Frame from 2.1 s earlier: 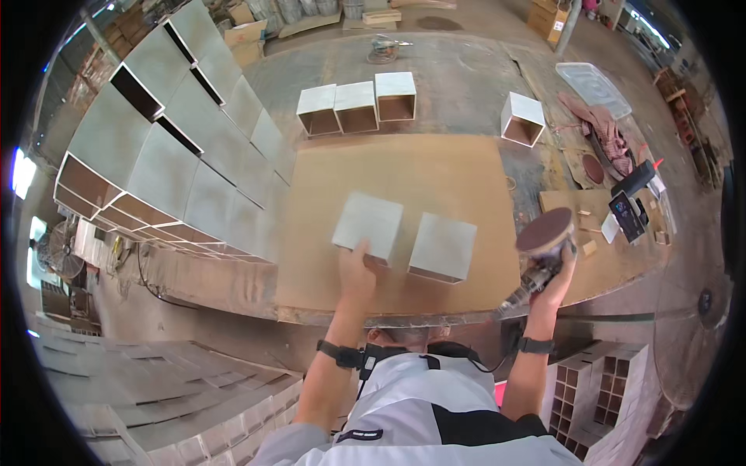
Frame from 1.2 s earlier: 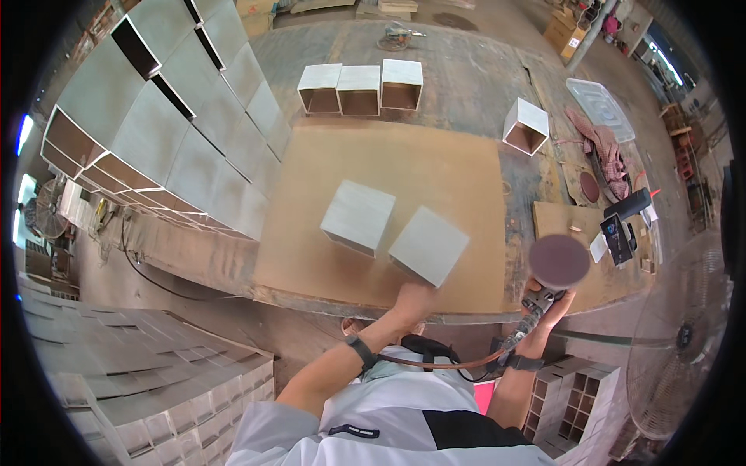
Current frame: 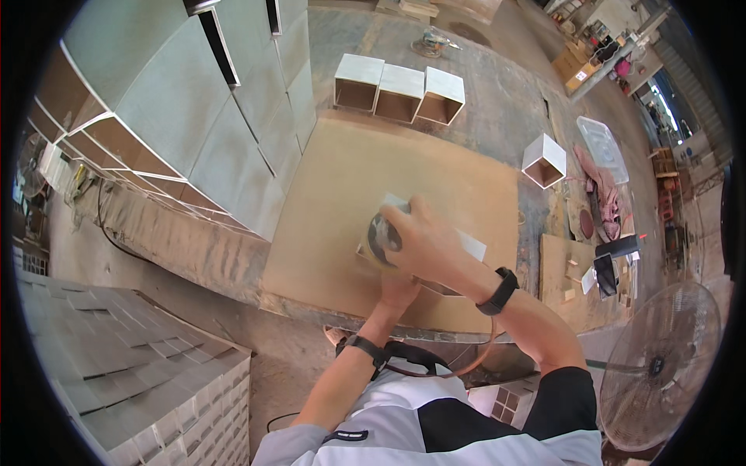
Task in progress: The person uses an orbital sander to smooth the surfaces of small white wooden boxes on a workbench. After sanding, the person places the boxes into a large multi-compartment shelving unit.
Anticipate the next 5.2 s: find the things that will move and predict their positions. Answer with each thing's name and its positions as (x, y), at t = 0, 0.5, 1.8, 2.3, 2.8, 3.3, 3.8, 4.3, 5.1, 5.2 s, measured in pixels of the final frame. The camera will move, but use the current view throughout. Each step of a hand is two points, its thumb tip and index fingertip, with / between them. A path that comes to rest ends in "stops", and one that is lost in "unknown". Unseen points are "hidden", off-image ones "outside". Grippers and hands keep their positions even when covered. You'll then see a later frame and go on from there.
orbital sander: (387, 236) (422, 200) (557, 263) (402, 244) (364, 238) (406, 201) (442, 235) (432, 272) (557, 274) (556, 253)
small white wooden box: (390, 207) (389, 236) (436, 258) (432, 290) (439, 282) (431, 280) (432, 275) (431, 278) hidden hidden
small white wooden box: (464, 254) (448, 267) (382, 217) (366, 240) (362, 243) (374, 245) (377, 241) (380, 242) (381, 285) (374, 330)
left hand: (420, 263)/(416, 245) (416, 278)/(418, 257) (406, 266)/(405, 250) (390, 267)/(404, 254) (391, 268)/(408, 257) (388, 265)/(404, 255) (387, 266)/(402, 254) (386, 263)/(399, 250) (369, 299)/(375, 284) (335, 344)/(338, 327)
right hand: (395, 241)/(392, 209) (420, 214)/(423, 179) (557, 268)/(577, 244) (411, 256)/(410, 219) (371, 245)/(365, 215) (411, 217)/(412, 174) (439, 253)/(445, 223) (441, 277)/(443, 249) (570, 265)/(568, 253) (566, 263)/(554, 252)

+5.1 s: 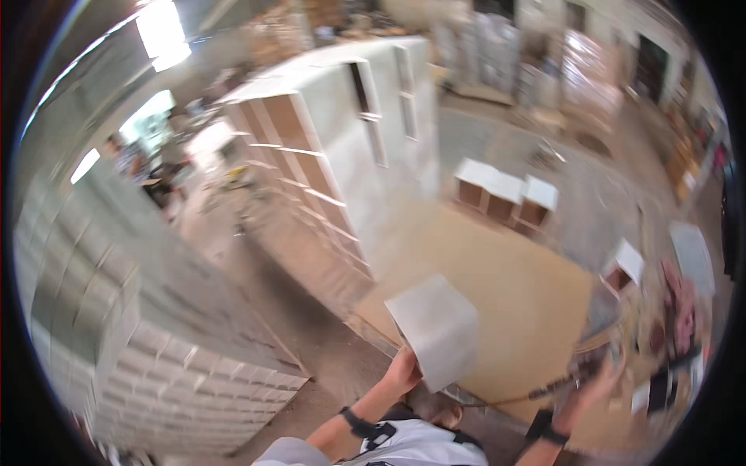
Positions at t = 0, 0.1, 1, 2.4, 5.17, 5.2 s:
orbital sander: (594, 363) (602, 345) (563, 346) (557, 366) (517, 303) (506, 299)
small white wooden box: hidden hidden (189, 203) hidden (272, 221) (272, 221)
small white wooden box: (434, 326) (412, 351) (222, 213) (296, 241) stops
small white wooden box: (504, 196) (504, 196) (504, 196) (504, 196) (461, 313) (461, 313)
small white wooden box: (537, 202) (537, 202) (537, 202) (537, 202) (499, 340) (498, 345)
left hand: (423, 341)/(434, 334) (381, 358)/(390, 348) (196, 220)/(196, 211) (419, 290)/(419, 285) (474, 350)/(472, 344) (473, 353)/(472, 345)
right hand: (607, 353)/(612, 344) (609, 356)/(602, 346) (569, 354)/(556, 343) (570, 375)/(557, 365) (524, 304)/(540, 278) (512, 302)/(529, 274)

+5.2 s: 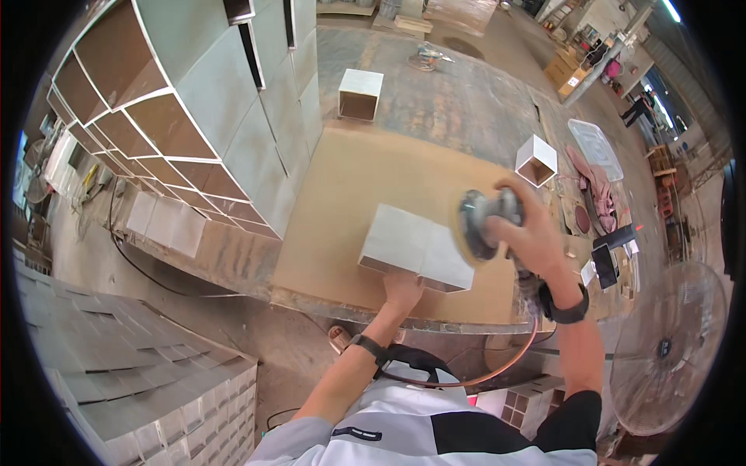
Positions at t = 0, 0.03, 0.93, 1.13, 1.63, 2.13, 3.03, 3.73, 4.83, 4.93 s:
orbital sander: (486, 224) (471, 222) (402, 200) (409, 227) (443, 269) (503, 232) (499, 218) (365, 224) (426, 263) (420, 271)
small white wooden box: (394, 241) (394, 240) (395, 249) (386, 246) (395, 245) (395, 242) (426, 263) (430, 276) (426, 253) (427, 253)
small white wooden box: (446, 259) (447, 263) (450, 269) (449, 273) (450, 251) (447, 262) (372, 239) (356, 248) (371, 245) (368, 245)
left hand: (420, 275)/(415, 269) (420, 277)/(415, 270) (424, 282)/(421, 260) (421, 284)/(422, 268) (422, 281)/(420, 256) (417, 280)/(416, 261) (376, 278)/(392, 283) (402, 276)/(397, 253) (399, 273)/(399, 259) (395, 274)/(394, 261)
right hand: (498, 224)/(502, 192) (482, 225)/(488, 189) (406, 205)/(407, 182) (413, 241)/(412, 212) (454, 264)/(460, 235) (500, 233)/(512, 210) (504, 223)/(516, 193) (371, 228)/(366, 201) (431, 273)/(434, 242) (428, 281)/(432, 250)

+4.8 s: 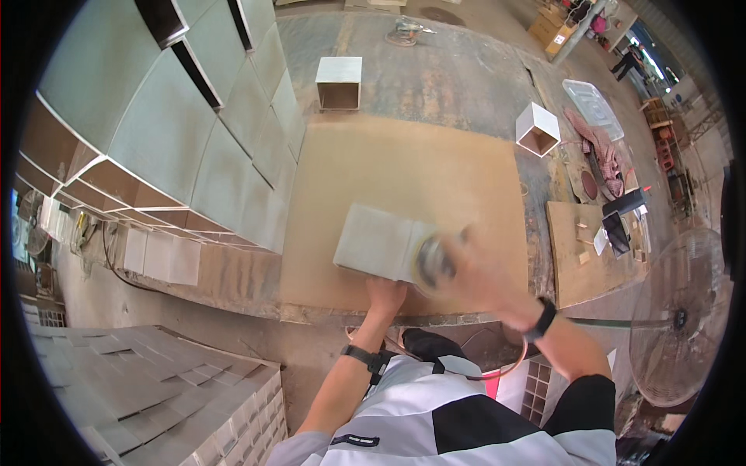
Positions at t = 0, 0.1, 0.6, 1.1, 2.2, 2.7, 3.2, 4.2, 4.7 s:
orbital sander: (434, 261) (429, 271) (529, 236) (541, 265) (546, 243) (469, 225) (360, 196) (418, 250) (509, 216)
small white wooden box: (373, 242) (369, 242) (359, 237) (342, 231) (356, 232) (357, 230) (366, 238) (364, 237) (356, 229)
left hand: (406, 269)/(404, 254) (402, 269)/(399, 257) (399, 273)/(396, 263) (338, 248)/(341, 241) (444, 277)/(438, 262) (400, 266)/(384, 248) (400, 272)/(393, 249) (398, 265)/(394, 248) (391, 265)/(388, 254)
right hand: (440, 271)/(440, 238) (438, 280)/(438, 247) (534, 243)/(549, 222) (548, 271)/(560, 255) (552, 249)/(567, 222) (475, 233)/(479, 191) (361, 192)/(354, 165) (431, 254)/(423, 229) (512, 218)/(522, 190)

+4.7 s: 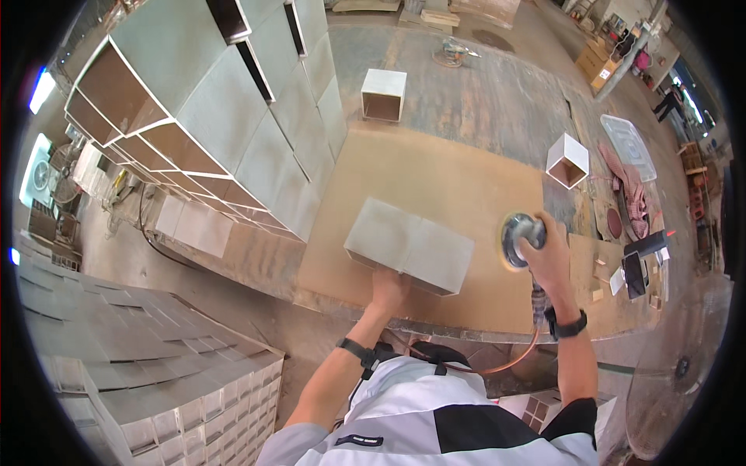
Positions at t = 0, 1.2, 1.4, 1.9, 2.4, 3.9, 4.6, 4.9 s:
orbital sander: (523, 239) (385, 233) (382, 233) (434, 232) (460, 258) (551, 239) (554, 280) (553, 268)
small white wooden box: (438, 259) (381, 249) (381, 245) (392, 242) (397, 242) (185, 243) (177, 208) (201, 191)
small white wooden box: (380, 233) (446, 289) (454, 285) (446, 280) (442, 272) (149, 248) (149, 197) (169, 184)
left hand: (406, 271)/(405, 260) (410, 267)/(424, 255) (407, 266)/(423, 254) (406, 265)/(420, 252) (405, 263)/(419, 248) (178, 268)/(182, 267) (164, 220)/(167, 214) (159, 262)/(152, 262)
right hand: (526, 241)/(539, 215) (395, 246)/(386, 215) (390, 240)/(385, 215) (438, 251)/(436, 225) (462, 271)/(463, 247) (563, 249)/(550, 241) (560, 292)/(547, 281) (564, 279)/(551, 269)

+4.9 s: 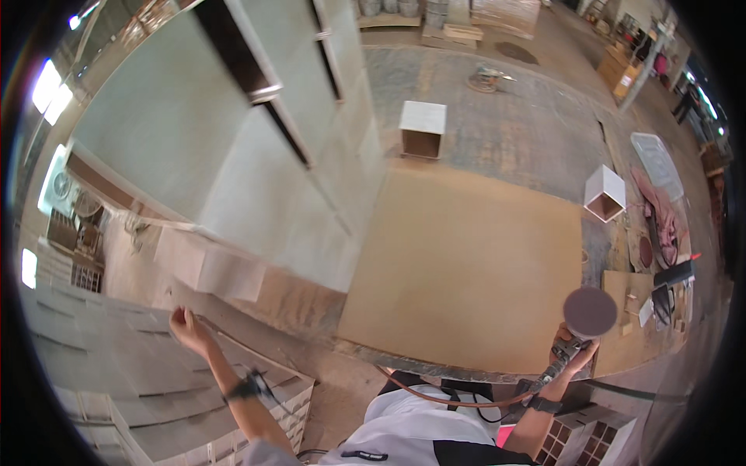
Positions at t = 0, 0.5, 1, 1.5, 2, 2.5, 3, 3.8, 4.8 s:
orbital sander: (587, 318) (605, 326) (593, 357) (585, 360) (599, 330) (584, 279) (456, 268) (424, 283) (503, 251)
small white wooden box: (422, 129) (436, 124) (558, 160) (581, 172) (497, 211) (438, 274) (427, 273) (427, 258) (435, 270)
small white wooden box: (605, 193) (605, 193) (605, 193) (607, 196) (542, 241) (489, 280) (480, 296) (489, 273) (487, 282)
left hand: (186, 309)/(178, 308) (449, 155)/(429, 146) (561, 182)/(552, 185) (585, 199)/(579, 188) (499, 247)/(501, 238) (468, 303)/(467, 286) (472, 296)/(467, 272) (473, 280)/(458, 263) (460, 300)/(456, 280)
right hand: (597, 329)/(586, 319) (614, 339)/(607, 328) (601, 371)/(594, 361) (594, 376)/(588, 364) (603, 343)/(598, 332) (603, 280)/(601, 246) (462, 278)/(461, 246) (430, 291)/(425, 265) (498, 261)/(505, 238)

